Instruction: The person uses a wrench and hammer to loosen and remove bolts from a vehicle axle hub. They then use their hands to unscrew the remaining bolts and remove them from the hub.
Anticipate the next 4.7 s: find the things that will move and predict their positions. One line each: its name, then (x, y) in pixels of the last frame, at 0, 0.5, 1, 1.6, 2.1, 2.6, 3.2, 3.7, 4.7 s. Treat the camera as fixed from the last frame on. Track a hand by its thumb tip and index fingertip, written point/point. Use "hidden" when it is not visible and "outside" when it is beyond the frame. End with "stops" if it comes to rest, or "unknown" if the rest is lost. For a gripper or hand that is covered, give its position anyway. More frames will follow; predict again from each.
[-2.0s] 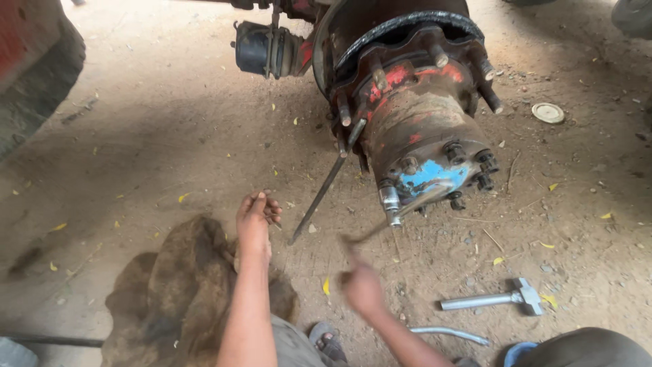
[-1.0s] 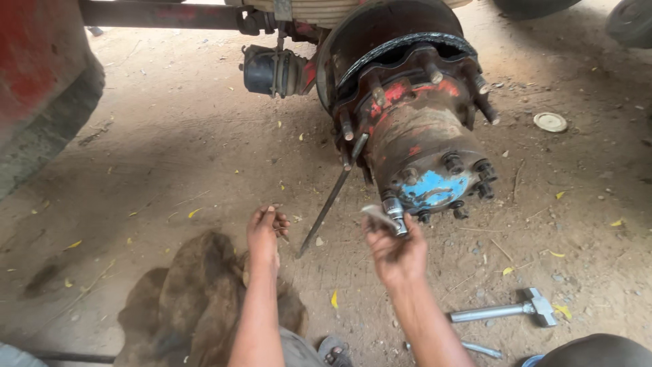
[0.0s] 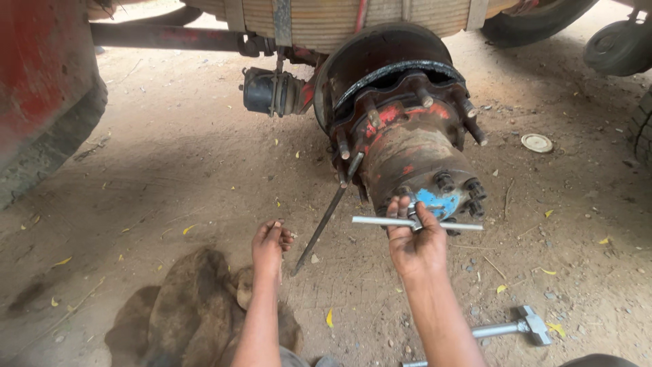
sliding T-handle socket wrench: (416, 222) (411, 216) (405, 203) (425, 210) (414, 210) (423, 212) (401, 225) (405, 224) (399, 231)
left hand: (278, 223)/(283, 221) (277, 223)/(283, 222) (272, 227)/(278, 226) (275, 224)/(281, 222) (282, 221)/(287, 220) (267, 225)/(273, 224) (287, 217)/(291, 218) (298, 214)/(302, 214) (262, 217)/(272, 218)
right hand: (418, 204)/(414, 200) (378, 264)/(364, 233) (386, 244)/(411, 203) (436, 224)/(467, 190) (386, 286)/(379, 249) (452, 213)/(494, 182) (431, 275)/(439, 254) (460, 222)/(451, 225) (364, 287)/(364, 244)

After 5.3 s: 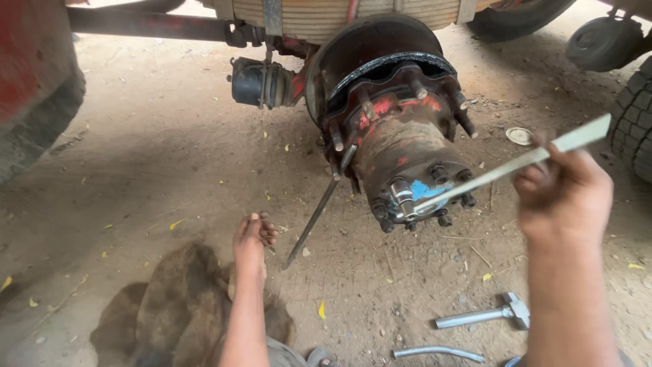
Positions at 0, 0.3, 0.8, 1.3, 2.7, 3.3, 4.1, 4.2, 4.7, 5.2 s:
sliding T-handle socket wrench: (489, 176) (365, 231) (442, 217) (347, 122) (388, 235) (467, 191) (408, 237) (448, 227) (399, 93) (391, 234)
left hand: (255, 216)/(267, 216) (234, 219)/(248, 217) (246, 216)/(259, 217) (232, 213)/(247, 212) (227, 216)/(246, 216) (224, 197)/(248, 207) (237, 216)/(255, 215) (236, 216)/(254, 216) (210, 222)/(236, 216) (197, 230)/(225, 220)
right hand: (553, 145)/(551, 143) (298, 276)/(299, 243) (482, 216)/(475, 215) (372, 179)/(375, 142) (339, 274)/(342, 252) (502, 175)/(516, 164) (407, 276)/(413, 242) (448, 256)/(460, 220) (400, 156)/(400, 116) (378, 287)/(376, 259)

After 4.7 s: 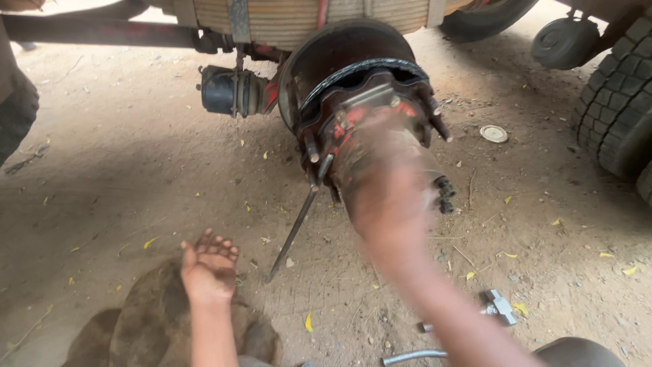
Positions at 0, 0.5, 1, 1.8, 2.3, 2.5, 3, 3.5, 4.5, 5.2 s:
sliding T-handle socket wrench: (369, 107) (374, 242) (447, 146) (367, 241) (388, 281) (364, 245) (419, 189) (426, 215) stops
left hand: (183, 244)/(210, 236) (168, 252)/(199, 240) (189, 236)/(223, 229) (330, 262)/(329, 265) (330, 263)/(331, 258) (282, 240)/(306, 255) (278, 235)/(300, 243) (293, 234)/(308, 242) (312, 242)/(319, 246) (328, 249)/(329, 248)
right hand: (374, 172)/(370, 132) (362, 297)/(359, 269) (409, 181)/(425, 166) (386, 210)/(393, 198) (414, 228)/(415, 220) (438, 194)/(426, 196) (409, 187)/(422, 182) (404, 216)/(368, 229) (382, 202)/(368, 216) (376, 200)/(371, 216)

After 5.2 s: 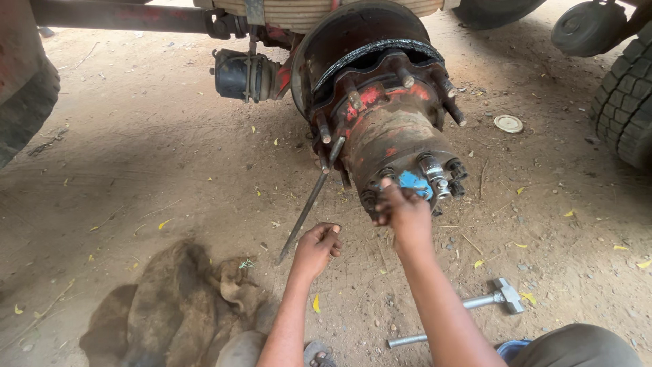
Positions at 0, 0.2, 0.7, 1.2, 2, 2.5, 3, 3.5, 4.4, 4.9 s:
dark hex nut: (388, 177) (388, 179) (386, 180) (387, 179) (389, 181) (391, 184) (392, 185) (370, 260) (350, 249) (354, 245)
left hand: (338, 230)/(339, 230) (338, 230)/(340, 230) (337, 231)/(339, 231) (338, 233)/(339, 232) (340, 234)/(341, 233) (342, 235)/(345, 235) (359, 232)/(376, 240) (357, 249)/(386, 253) (345, 235)/(354, 241) (348, 230)/(358, 235)
right hand: (388, 180)/(382, 197) (395, 182)/(379, 197) (388, 185)/(387, 200) (393, 186)/(387, 196) (371, 185)/(398, 181) (385, 184)/(399, 182) (378, 180)/(398, 181) (368, 265)/(374, 250) (363, 205)/(370, 215) (366, 205)/(366, 218)

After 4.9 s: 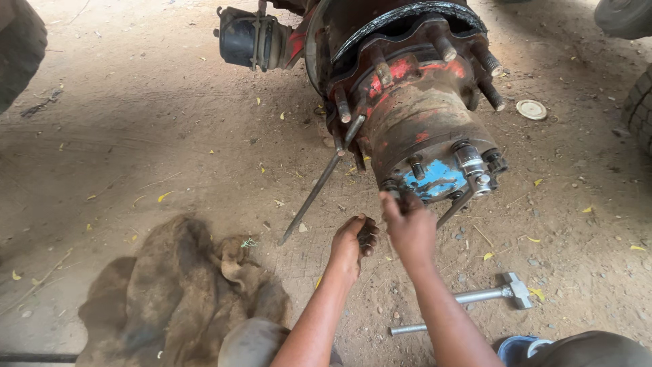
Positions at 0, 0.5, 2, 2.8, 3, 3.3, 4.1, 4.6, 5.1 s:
dark hex nut: (367, 234) (360, 233) (362, 234) (361, 236) (362, 237) (366, 236) (364, 237) (364, 236) (370, 248)
dark hex nut: (392, 193) (390, 191) (391, 192) (391, 190) (392, 192) (394, 193) (393, 192) (393, 200) (369, 233)
right hand: (385, 194)/(383, 208) (395, 189)/(383, 205) (400, 190)/(379, 206) (388, 200)/(393, 196) (397, 196)/(393, 198) (387, 213)/(386, 203) (375, 190)/(403, 193) (381, 194)/(402, 195) (395, 239)/(380, 245)

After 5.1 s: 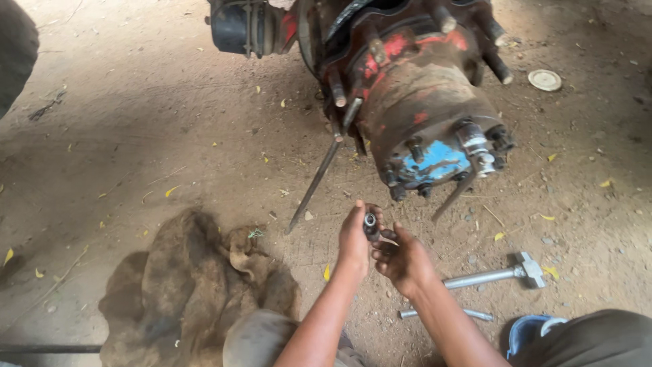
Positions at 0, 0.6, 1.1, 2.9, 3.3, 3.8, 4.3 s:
sliding T-handle socket wrench: (464, 183) (464, 183) (464, 183) (464, 183) (459, 185) (638, 83) (577, 163)
dark hex nut: (373, 234) (494, 282) outside hidden hidden hidden hidden
dark hex nut: (370, 220) (487, 271) outside hidden hidden hidden hidden
left hand: (360, 203)/(377, 214) (362, 209)/(377, 218) (362, 219)/(363, 229) unknown
right hand: (399, 225)/(384, 231) (492, 256)/(484, 263) outside (461, 278)/(456, 270) (457, 198)/(425, 200) outside (436, 199)/(427, 193)

